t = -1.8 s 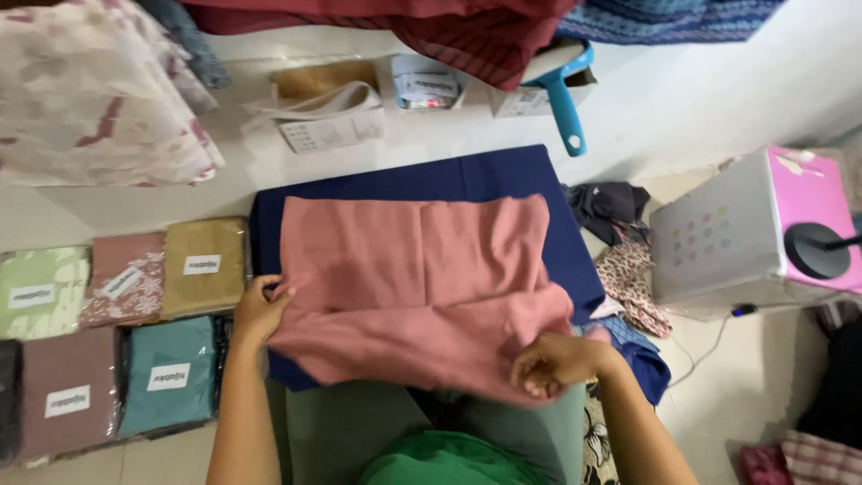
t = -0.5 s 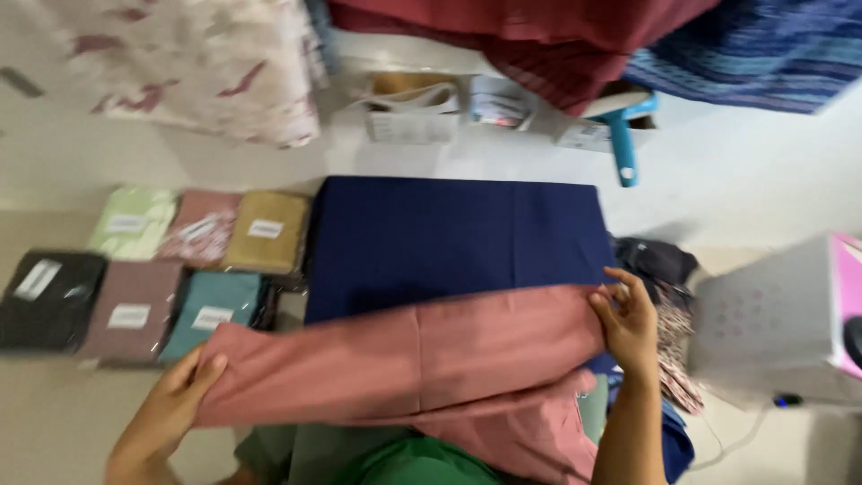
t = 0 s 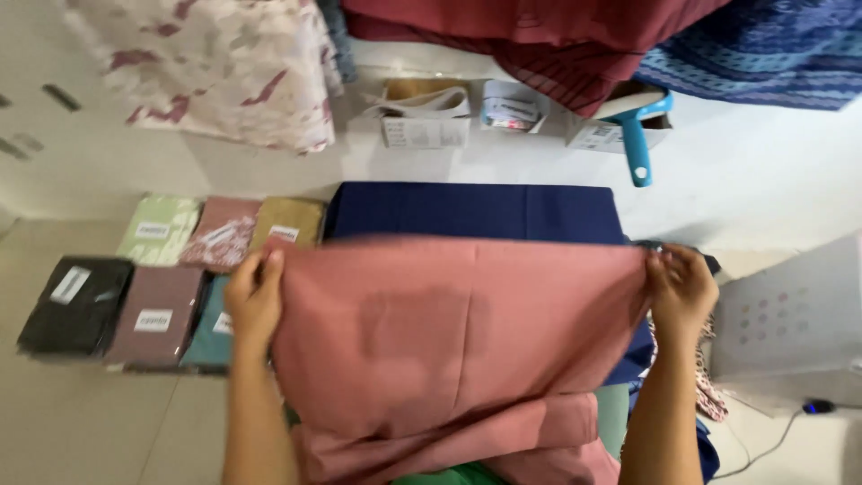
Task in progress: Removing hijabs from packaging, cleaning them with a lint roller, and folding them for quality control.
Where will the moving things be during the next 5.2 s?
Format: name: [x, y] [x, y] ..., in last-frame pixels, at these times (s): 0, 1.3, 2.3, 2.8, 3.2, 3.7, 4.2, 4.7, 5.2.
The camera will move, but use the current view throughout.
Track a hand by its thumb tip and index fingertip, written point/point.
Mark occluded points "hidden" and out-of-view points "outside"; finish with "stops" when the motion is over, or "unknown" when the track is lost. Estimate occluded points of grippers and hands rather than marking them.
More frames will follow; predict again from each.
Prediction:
dusty pink hijab: [451, 353] [462, 293] [468, 325] [486, 304] stops
blue lint roller: [630, 121] [630, 121] [630, 121] [630, 121] [654, 101] [431, 290] [370, 205] [463, 287] [438, 219]
left hand: [279, 259]/[273, 261] [338, 258]/[331, 274] [330, 346]/[331, 348] [338, 286]/[327, 283] [396, 262]/[379, 240] [354, 261]/[345, 240] [357, 257]/[347, 236] [387, 266]/[369, 245] [385, 264]/[369, 244]
right hand: [651, 260]/[666, 250] [640, 283]/[640, 284] [636, 348]/[644, 343] [673, 244]/[686, 249] [647, 133]/[661, 106] [450, 320]/[442, 296] [391, 230]/[380, 212] [477, 329]/[480, 295] [445, 251]/[450, 226]

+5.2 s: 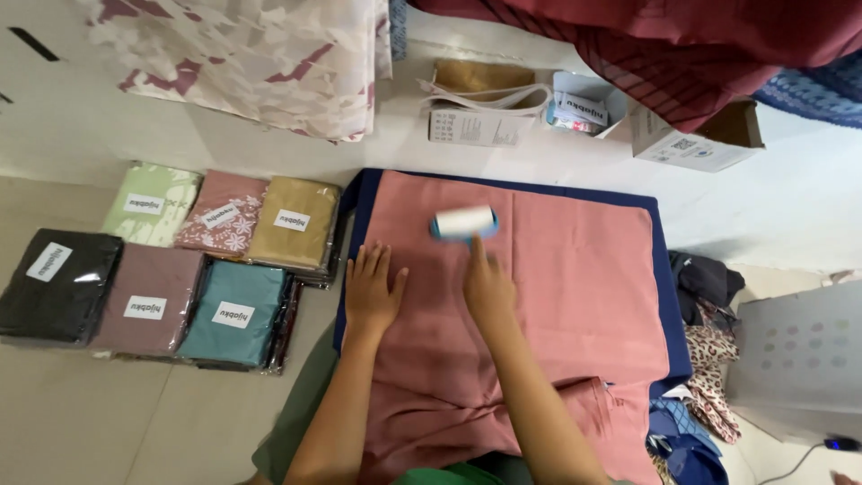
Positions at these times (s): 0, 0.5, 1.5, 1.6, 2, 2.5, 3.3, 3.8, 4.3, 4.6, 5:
blue lint roller: [467, 229] [537, 293] [579, 320] [574, 269] [569, 249] [635, 324] [666, 392] [659, 222] [495, 326] [416, 327] [626, 348]
left hand: [403, 271]/[386, 247] [405, 276]/[389, 254] [412, 277]/[394, 251] [415, 278]/[396, 251] [414, 282]/[397, 256] [419, 283]/[401, 258] [418, 288]/[400, 262] [415, 287]/[398, 263] [392, 272]/[389, 251] [388, 298]/[391, 273] [403, 314]/[397, 286]
right hand: [469, 263]/[478, 237] [545, 335]/[550, 305] [583, 366]/[592, 333] [580, 308]/[588, 279] [572, 278]/[582, 254] [640, 365]/[657, 336] [677, 442]/[695, 412] [666, 246]/[677, 230] [535, 355]/[532, 337] [465, 339]/[446, 329] [679, 374]/[659, 355]

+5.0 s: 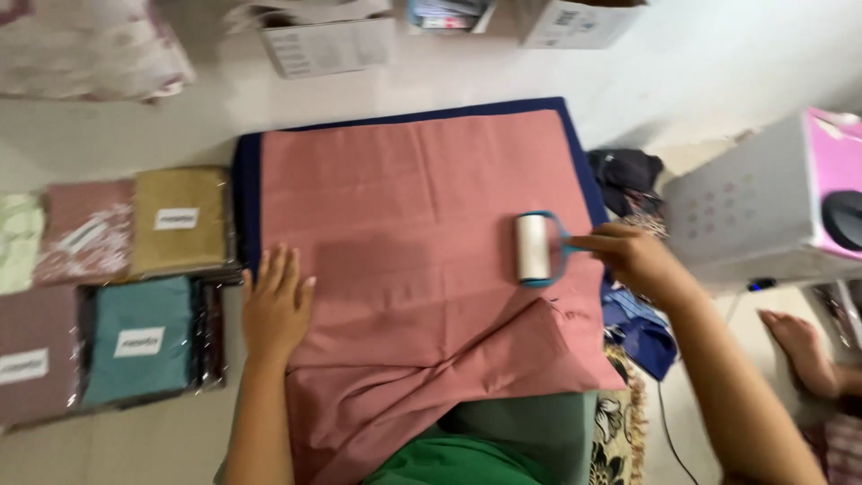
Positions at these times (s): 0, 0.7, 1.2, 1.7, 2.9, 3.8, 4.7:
dusty pink hijab: [434, 269] [434, 269] [434, 269] [439, 280] [417, 227] [411, 230] [406, 254]
blue lint roller: [545, 248] outside outside stops
left hand: [312, 280]/[297, 252] [316, 278]/[297, 246] [236, 300]/[236, 299] [278, 354]/[276, 358] [201, 90]/[203, 98] [238, 129]/[217, 133] [248, 327]/[241, 339]
right hand: [591, 256]/[570, 244] [654, 6]/outside [656, 172]/[638, 179] [596, 289]/[591, 291] [599, 75]/[593, 82] [557, 100]/[569, 102] [581, 267]/[574, 272]

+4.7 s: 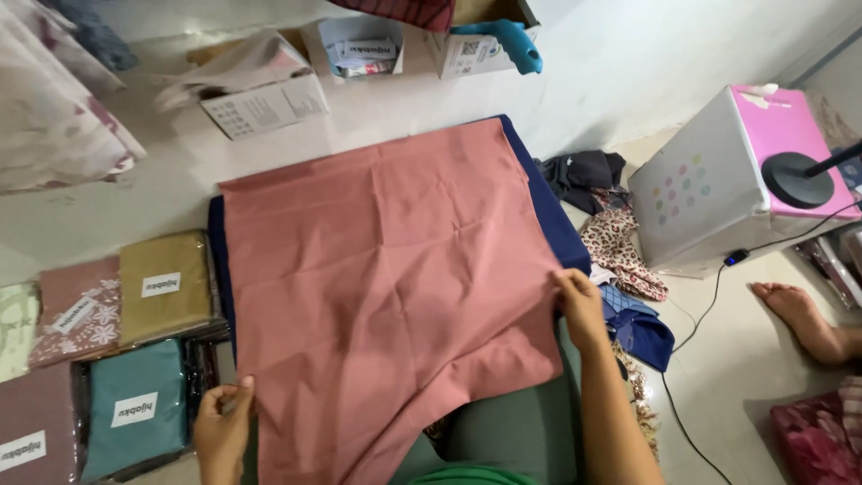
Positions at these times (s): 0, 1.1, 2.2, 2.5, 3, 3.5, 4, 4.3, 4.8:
dusty pink hijab: [391, 290] [398, 291] [407, 292] [412, 288] [407, 279] stops
blue lint roller: [505, 34] [505, 34] [505, 34] [505, 34] [495, 11] [415, 281] [280, 180] [390, 289] [355, 169]
left hand: [246, 384]/[241, 397] [229, 381]/[234, 384] [248, 380]/[255, 387] [249, 372]/[245, 374] [292, 286]/[260, 270] [288, 292]/[254, 278] [283, 291]/[248, 277] [290, 301]/[252, 283] [293, 303]/[258, 285]
right hand: [560, 276]/[555, 281] [547, 278]/[550, 277] [571, 275]/[578, 265] [587, 273]/[595, 251] [509, 36]/outside [466, 311]/[449, 283] [302, 208]/[288, 180] [424, 335]/[406, 307] [373, 201]/[362, 180]

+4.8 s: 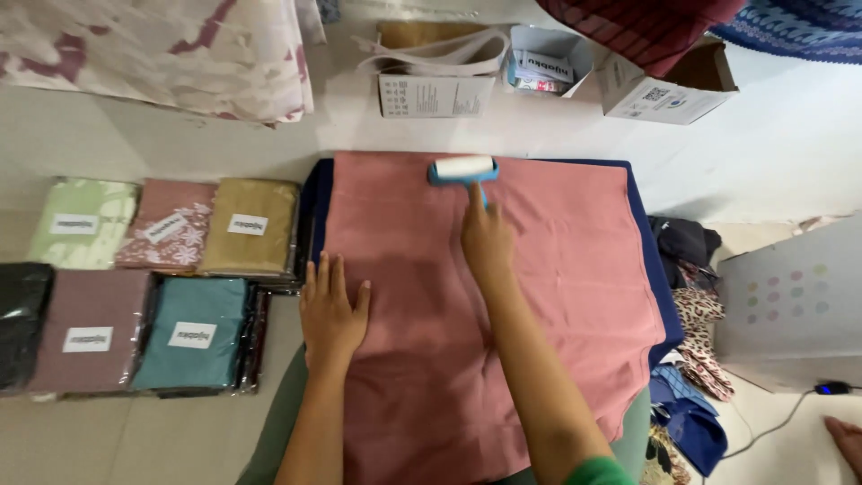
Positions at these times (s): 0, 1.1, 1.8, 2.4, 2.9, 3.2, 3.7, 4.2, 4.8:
blue lint roller: [466, 174] [528, 180] [593, 229] [629, 353] [630, 183] [649, 178] [731, 67] [723, 96] [723, 96]
left hand: [368, 287]/[340, 258] [363, 291]/[332, 260] [366, 291]/[337, 260] [368, 295]/[341, 262] [369, 295]/[342, 265] [368, 288]/[340, 256] [366, 291]/[334, 263] [286, 344]/[286, 361] [299, 382]/[297, 398]
right hand: [472, 210]/[470, 187] [534, 214]/[542, 188] [605, 273]/[613, 240] [643, 424]/[659, 384] [641, 211]/[653, 190] [688, 209]/[689, 180] [770, 109]/[777, 75] [704, 327]/[697, 326] [640, 392]/[641, 396]

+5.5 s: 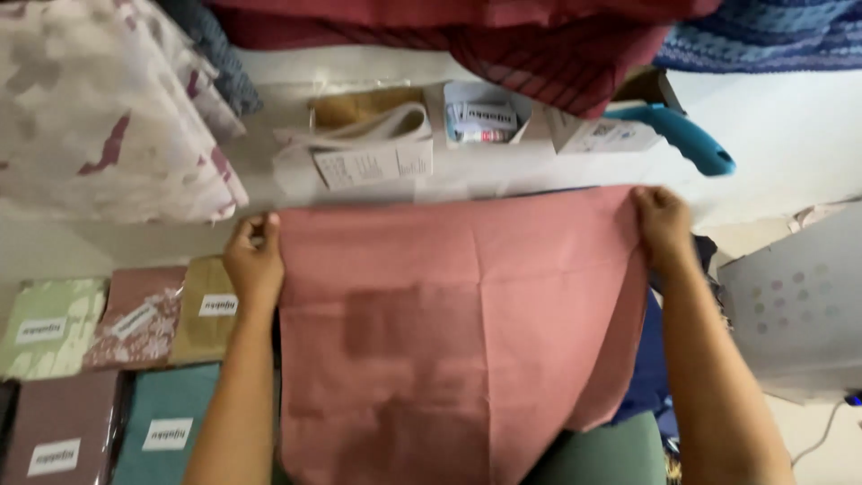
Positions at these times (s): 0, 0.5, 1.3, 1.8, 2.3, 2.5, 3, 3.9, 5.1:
dusty pink hijab: [465, 337] [463, 320] [460, 325] [474, 339] [478, 353] [476, 356] [463, 343] stops
blue lint roller: [663, 124] [663, 124] [663, 124] [663, 124] [663, 124] [663, 124] [624, 111] [339, 288] [397, 251]
left hand: [276, 219]/[272, 225] [312, 245]/[300, 248] [286, 425]/[272, 434] [294, 411]/[276, 417] [295, 415]/[297, 434] [292, 411]/[287, 423] [284, 378]/[284, 380] [321, 346]/[302, 321] [322, 350]/[303, 323]
right hand: [638, 193]/[633, 198] [599, 221]/[608, 227] [631, 398]/[625, 391] [623, 383]/[630, 404] [664, 397]/[680, 385] [685, 385]/[699, 369] [651, 133]/[651, 106] [373, 310]/[349, 295] [410, 285]/[406, 261]

